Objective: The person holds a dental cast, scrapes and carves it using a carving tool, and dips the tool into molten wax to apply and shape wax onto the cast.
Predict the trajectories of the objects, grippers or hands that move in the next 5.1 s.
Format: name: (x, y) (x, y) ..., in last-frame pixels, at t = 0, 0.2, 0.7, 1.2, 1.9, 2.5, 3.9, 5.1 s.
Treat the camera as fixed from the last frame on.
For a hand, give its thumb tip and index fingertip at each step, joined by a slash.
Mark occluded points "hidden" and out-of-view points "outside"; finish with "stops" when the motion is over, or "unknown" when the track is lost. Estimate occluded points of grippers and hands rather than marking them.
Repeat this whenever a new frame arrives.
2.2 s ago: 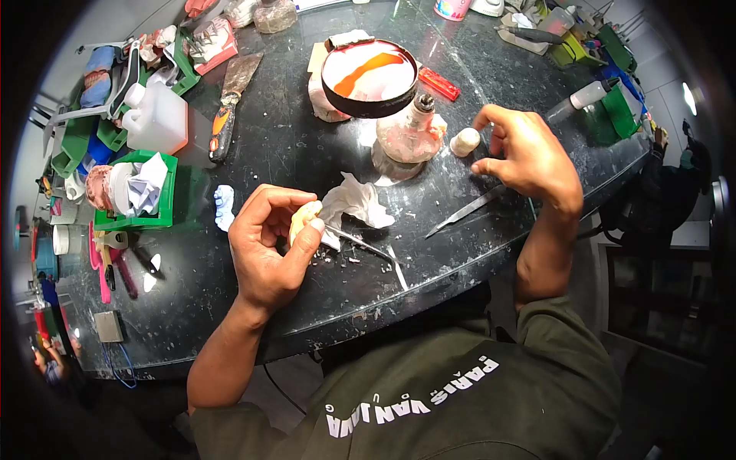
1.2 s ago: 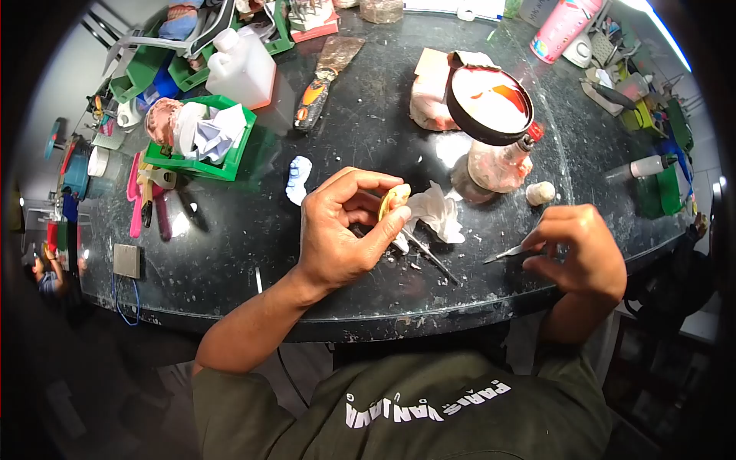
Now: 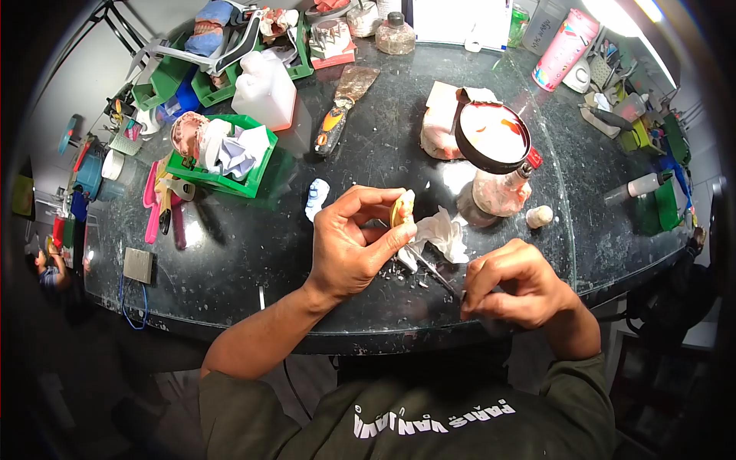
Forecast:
yellow dental cast: (403, 213) (403, 221) (404, 235) (399, 210) (410, 232) (420, 250) stops
flat-handled steel scalpel: (489, 302) (512, 304) (490, 260) (488, 288) (512, 252) (501, 288) (495, 287) (493, 284)
left hand: (410, 229)/(404, 196) (413, 237)/(409, 201) (413, 248)/(417, 213) (406, 224)/(405, 194) (418, 245)/(419, 208) (423, 260)/(431, 230) stops
right hand: (481, 302)/(476, 306) (508, 327)/(498, 289) (466, 264)/(469, 241) (453, 266)/(458, 256) (478, 256)/(486, 242) (458, 266)/(475, 267) stops

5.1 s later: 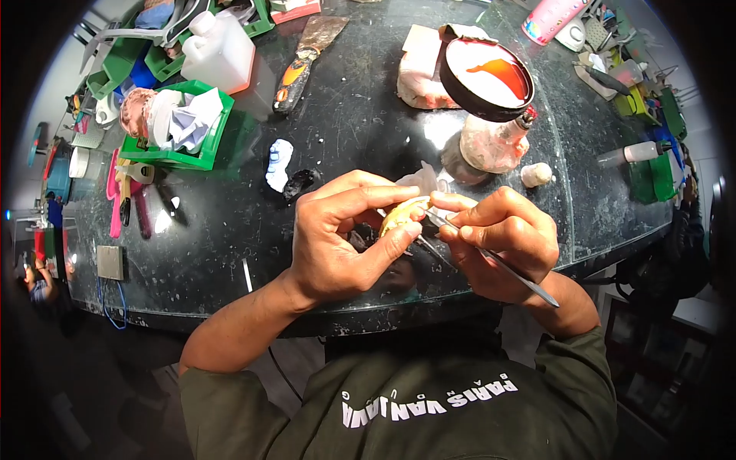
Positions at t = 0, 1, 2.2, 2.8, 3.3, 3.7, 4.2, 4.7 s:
yellow dental cast: (403, 216) (419, 223) (418, 228) (418, 231) (422, 233) (421, 233) (421, 224) (416, 224)
flat-handled steel scalpel: (492, 256) (501, 267) (495, 268) (494, 272) (498, 273) (497, 277) (506, 266) (502, 264)
left hand: (409, 230)/(414, 194) (415, 229)/(417, 200) (413, 228)/(413, 205) (412, 232)/(410, 206) (413, 232)/(414, 207) (411, 229)/(414, 208) (423, 236)/(418, 193) (422, 239)/(416, 199)
right hand: (448, 227)/(466, 234) (457, 229)/(478, 241) (453, 237)/(464, 243) (454, 238)/(466, 247) (455, 239)/(469, 247) (456, 242)/(468, 251) (465, 236)/(483, 245) (461, 239)/(479, 245)

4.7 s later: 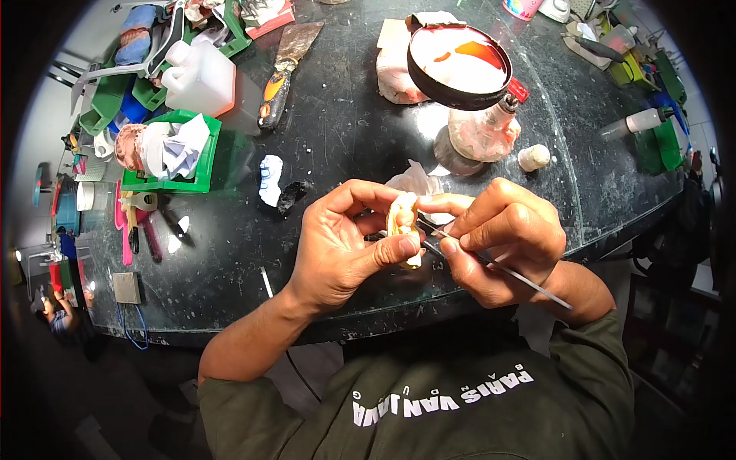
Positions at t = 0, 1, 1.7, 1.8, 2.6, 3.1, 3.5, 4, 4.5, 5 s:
yellow dental cast: (404, 227) (402, 232) (403, 233) (403, 233) (403, 234) (401, 234) (400, 233) (395, 240) (382, 249) (371, 258)
flat-handled steel scalpel: (495, 262) (494, 261) (494, 261) (495, 262) (495, 263) (492, 263) (491, 267) (494, 266) (492, 270) (481, 280)
left hand: (410, 242)/(402, 201) (402, 243)/(410, 206) (405, 249)/(413, 209) (406, 248)/(412, 210) (408, 253)/(412, 212) (408, 253)/(408, 211) (406, 250)/(409, 213) (395, 237)/(412, 217) (376, 230)/(405, 225) (378, 241)/(398, 251)
right hand: (449, 239)/(467, 245) (443, 241)/(471, 244) (445, 241)/(467, 244) (446, 244)/(468, 247) (446, 247)/(471, 249) (442, 244)/(465, 247) (444, 246)/(462, 251) (445, 245)/(463, 250) (444, 255)/(458, 256) (434, 270)/(443, 266)

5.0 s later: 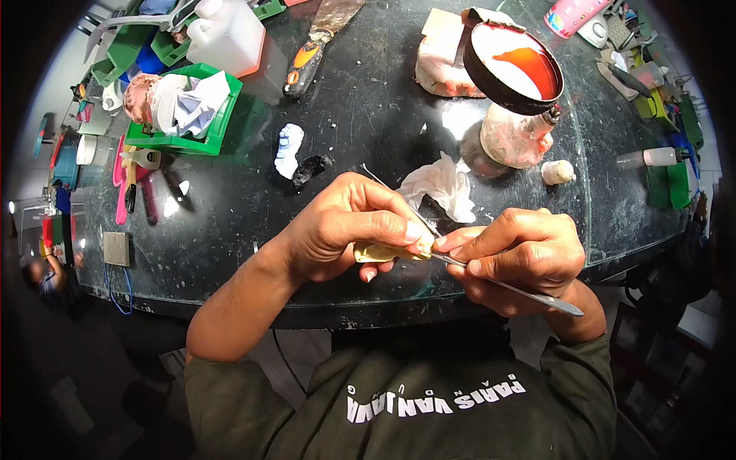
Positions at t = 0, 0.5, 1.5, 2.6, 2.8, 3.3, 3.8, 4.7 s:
yellow dental cast: (393, 247) (390, 250) (386, 259) (369, 151) (367, 144) (362, 130) (332, 118) (418, 203)
flat-handled steel scalpel: (506, 285) (496, 295) (488, 304) (478, 218) hidden hidden hidden hidden
thin metal wax carver with hooked tip: (421, 219) (421, 219) (421, 219) (421, 219) (411, 222) (418, 231) (416, 278) (535, 264)
left hand: (406, 231)/(421, 243) (408, 226)/(416, 249) (402, 239)/(409, 260) (352, 136)/(382, 110) (365, 148)/(377, 107) (365, 151)/(367, 106) (350, 137)/(331, 87) (441, 240)/(427, 158)
right hand: (459, 269)/(471, 265) (449, 271)/(464, 277) (449, 281)/(465, 289) (481, 211)/(475, 202) (448, 244)/(442, 229) (453, 231)/(451, 223) (450, 295)/(443, 277) (480, 240)/(500, 235)

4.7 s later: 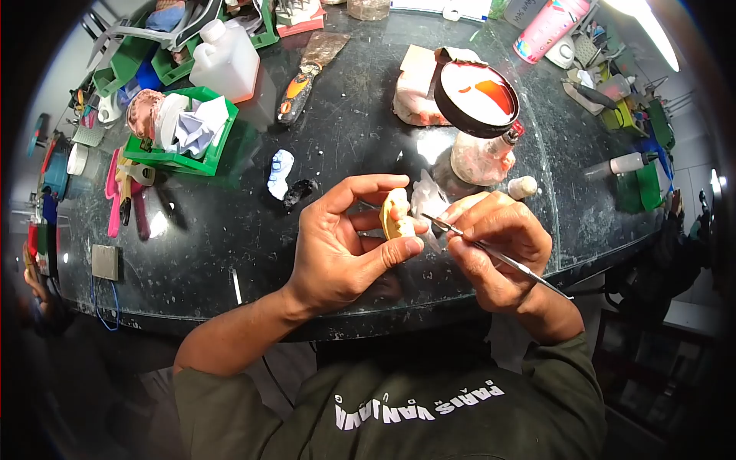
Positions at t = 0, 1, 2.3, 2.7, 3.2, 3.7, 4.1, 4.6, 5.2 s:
yellow dental cast: (397, 216) (405, 226) (413, 229) (411, 230) (410, 230) (409, 231) (407, 231) (406, 226) (402, 226)
thin metal wax carver with hooked tip: (497, 255) (515, 248) (508, 253) (502, 254) (502, 253) (500, 254) (500, 256) (506, 246) (482, 237)
left hand: (417, 247)/(404, 179) (417, 258)/(399, 191) (428, 258)/(418, 197) (426, 257)/(417, 199) (424, 262)/(414, 198) (422, 262)/(417, 198) (421, 261)/(417, 197) (423, 253)/(417, 193) (419, 257)/(412, 193)
right hand: (451, 244)/(467, 237) (455, 239)/(476, 236) (446, 243)/(470, 240) (441, 243)/(468, 241) (443, 243)/(473, 241) (441, 242)/(469, 240) (441, 245)/(466, 241) (442, 237)/(467, 235) (460, 221)/(476, 225)

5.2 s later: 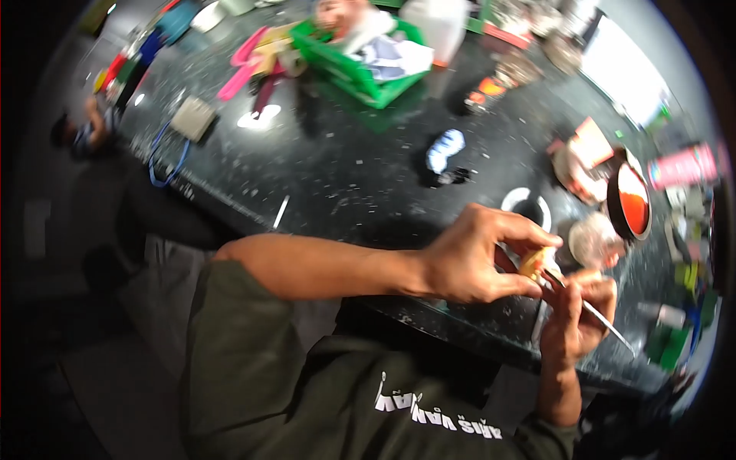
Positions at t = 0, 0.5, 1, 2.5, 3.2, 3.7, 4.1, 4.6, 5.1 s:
thin metal wax carver with hooked tip: (589, 307) (585, 311) (582, 327) (565, 336) stops
left hand: (534, 295)/(557, 243) (533, 269)/(548, 228) (531, 272)/(550, 238) (529, 284)/(554, 249) stops
right hand: (571, 285)/(578, 295) (553, 286)/(566, 286) (548, 294)/(570, 299) (546, 294)/(557, 306) stops

